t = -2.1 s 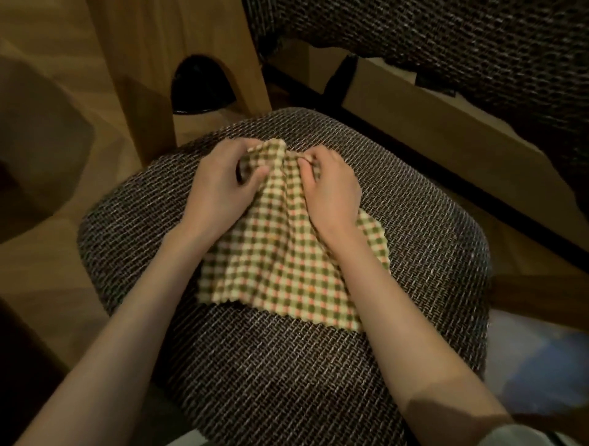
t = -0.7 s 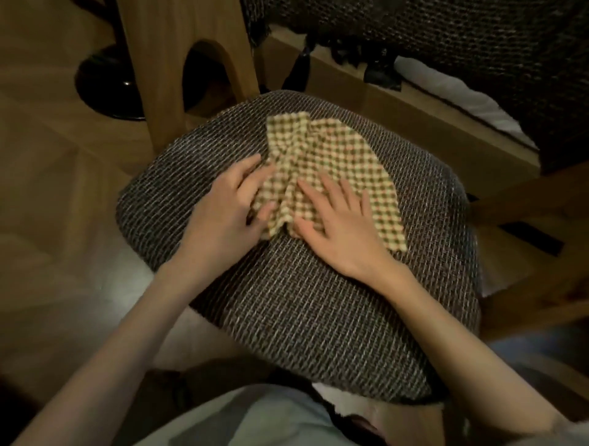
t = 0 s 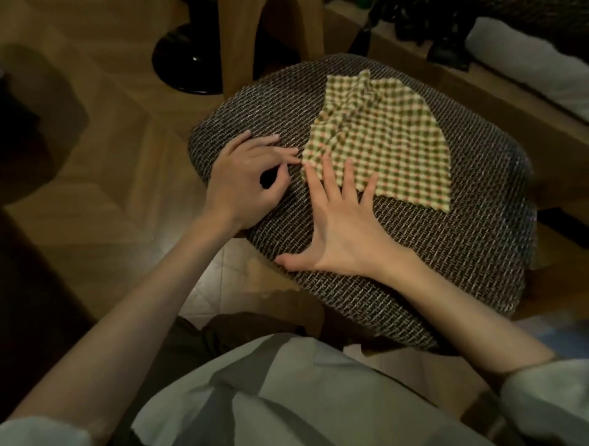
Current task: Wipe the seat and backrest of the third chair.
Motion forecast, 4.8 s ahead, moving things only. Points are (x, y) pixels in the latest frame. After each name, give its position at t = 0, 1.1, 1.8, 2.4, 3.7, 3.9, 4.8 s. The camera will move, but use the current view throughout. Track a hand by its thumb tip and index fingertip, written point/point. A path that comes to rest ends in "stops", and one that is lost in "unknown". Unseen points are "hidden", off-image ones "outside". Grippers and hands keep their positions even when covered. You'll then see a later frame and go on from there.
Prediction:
green and yellow checkered cloth: (379, 143) (427, 113) (432, 102) (431, 80) (360, 85) (451, 87) (367, 97)
left hand: (285, 162)/(296, 158) (349, 102)/(350, 78) (345, 90)/(351, 69) (325, 91)/(330, 72) (302, 118)/(299, 93) (310, 127)/(308, 102) (303, 125)/(313, 111)
right hand: (275, 261)/(309, 161) (378, 90)/(379, 95) (406, 76)/(404, 80) (391, 69)/(401, 76) (336, 95)/(338, 109) (437, 94)/(448, 102) (331, 103)/(318, 83)

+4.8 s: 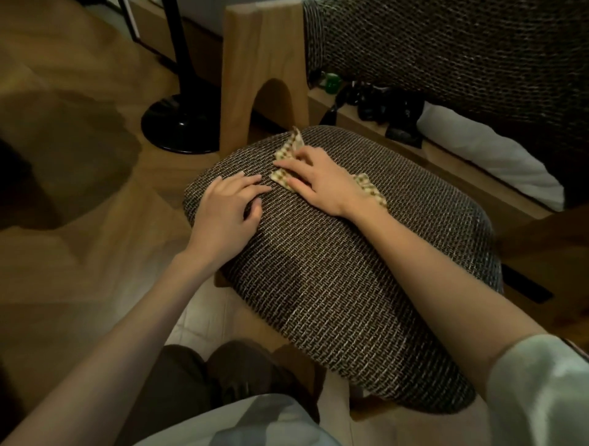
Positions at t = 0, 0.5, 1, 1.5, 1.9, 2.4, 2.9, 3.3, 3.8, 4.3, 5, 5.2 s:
green and yellow checkered cloth: (322, 173) (345, 158) (291, 191) (339, 158) (319, 184) (414, 205) (404, 201) (425, 227) (406, 228) (454, 196) (395, 289) (407, 269)
left hand: (259, 198)/(270, 184) (266, 182)/(274, 165) (206, 183)/(203, 165) (211, 177)/(212, 161) (227, 189)/(219, 166) (294, 202)/(294, 183) (291, 202)/(287, 176) (301, 211)/(293, 185) (304, 228)/(296, 197) (348, 218)/(343, 188) (339, 244)/(339, 216) (338, 253)/(340, 223)
right hand: (288, 177)/(278, 159) (334, 138)/(342, 135) (218, 184)/(227, 174) (296, 126)/(299, 127) (275, 162)/(277, 157) (368, 170)/(372, 170) (392, 180)/(390, 176) (369, 188)/(374, 192) (395, 200)/(392, 200) (462, 174)/(466, 176) (374, 299)/(383, 287) (402, 278)/(409, 259)

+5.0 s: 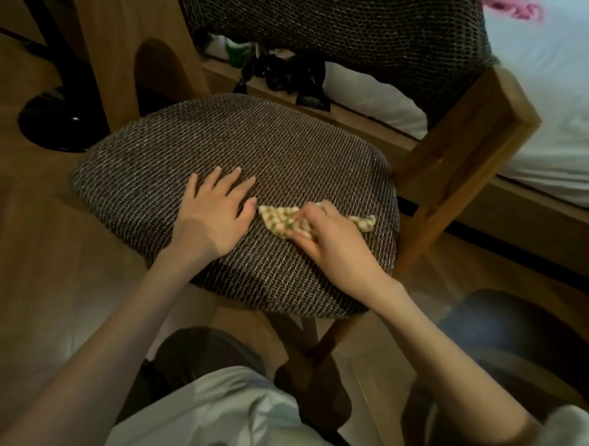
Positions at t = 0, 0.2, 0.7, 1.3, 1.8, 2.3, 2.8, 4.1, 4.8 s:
green and yellow checkered cloth: (304, 222) (315, 205) (313, 259) (138, 189) (119, 192) (288, 282) (259, 228) (317, 124) (303, 214)
left hand: (252, 196)/(250, 172) (252, 204)/(251, 178) (240, 217)/(240, 194) (75, 199)/(65, 172) (48, 185)/(48, 158) (205, 197)/(202, 170) (187, 170)/(188, 155) (215, 130)/(219, 116) (265, 192)/(277, 169)
right hand: (286, 234)/(294, 224) (312, 213)/(316, 196) (295, 266)/(304, 251) (119, 201)/(105, 181) (92, 209)/(110, 205) (283, 313)/(275, 301) (229, 244)/(227, 230) (318, 128)/(324, 117) (295, 223)/(301, 207)

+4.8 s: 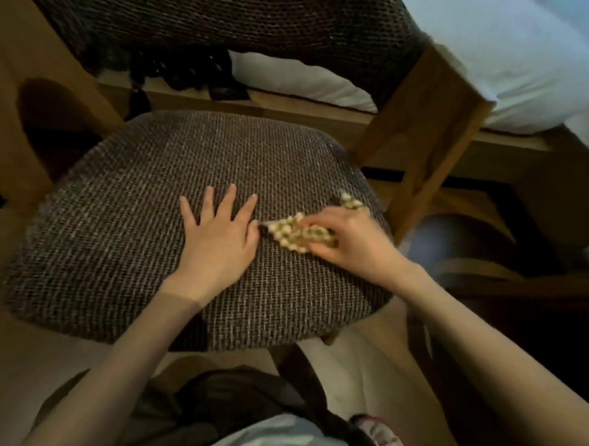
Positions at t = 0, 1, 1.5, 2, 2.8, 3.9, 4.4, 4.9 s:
green and yellow checkered cloth: (306, 230) (468, 110) (432, 64) (402, 69) (444, 120) (368, 273) (351, 300) (348, 293)
left hand: (254, 220)/(250, 189) (359, 187)/(353, 164) (358, 162)/(350, 148) (353, 166)/(347, 153) (349, 168)/(343, 154) (367, 222)/(362, 194) stops
right hand: (303, 242)/(298, 223) (483, 102)/(494, 81) (428, 22)/outside (407, 53)/(419, 16) (432, 144)/(445, 129) (355, 277)/(353, 267) (336, 303)/(343, 289) (334, 293)/(343, 281)

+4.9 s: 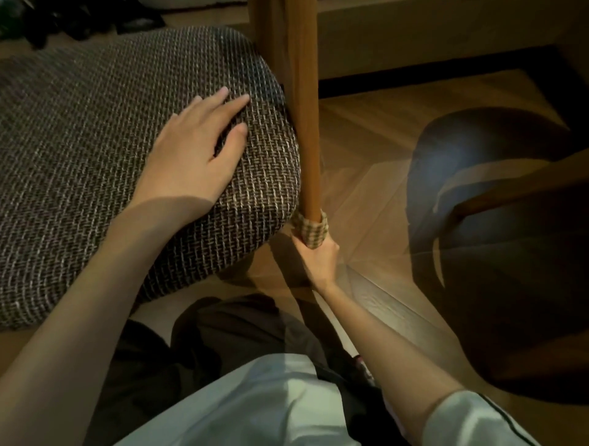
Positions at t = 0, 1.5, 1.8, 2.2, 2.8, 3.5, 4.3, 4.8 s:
green and yellow checkered cloth: (311, 230) (311, 225) (316, 265) (313, 237) (300, 24) (293, 4) (68, 124) (25, 124)
left hand: (241, 122)/(242, 88) (235, 120)/(241, 88) (234, 120)/(240, 88) (236, 122)/(241, 90) (235, 119)/(234, 84) (185, 138)/(188, 98) outside outside
right hand: (290, 232)/(306, 217) (297, 232)/(319, 201) (301, 269)/(312, 250) (301, 244)/(312, 215) (296, 14)/(294, 17) (296, 59)/outside outside outside

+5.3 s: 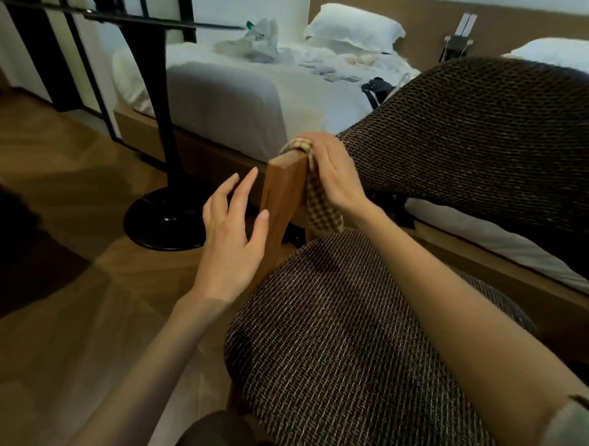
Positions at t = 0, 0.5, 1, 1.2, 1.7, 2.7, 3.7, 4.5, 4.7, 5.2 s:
green and yellow checkered cloth: (317, 189) (286, 219) (297, 217) (290, 217) (293, 219) (270, 259) (234, 329) (246, 329) (245, 344) (245, 336)
left hand: (265, 209)/(254, 167) (281, 194)/(274, 144) (290, 177)/(277, 147) (290, 189)/(268, 150) (293, 197)/(260, 162) (268, 257)/(270, 238) (229, 312)/(221, 289) (255, 330)/(249, 309) (255, 350)/(249, 332) (254, 345)/(245, 322)
right hand: (319, 140)/(299, 144) (302, 167)/(299, 138) (340, 167)/(336, 141) (318, 170)/(307, 141) (331, 175)/(306, 146) (292, 208)/(298, 170) (277, 254)/(289, 227) stops

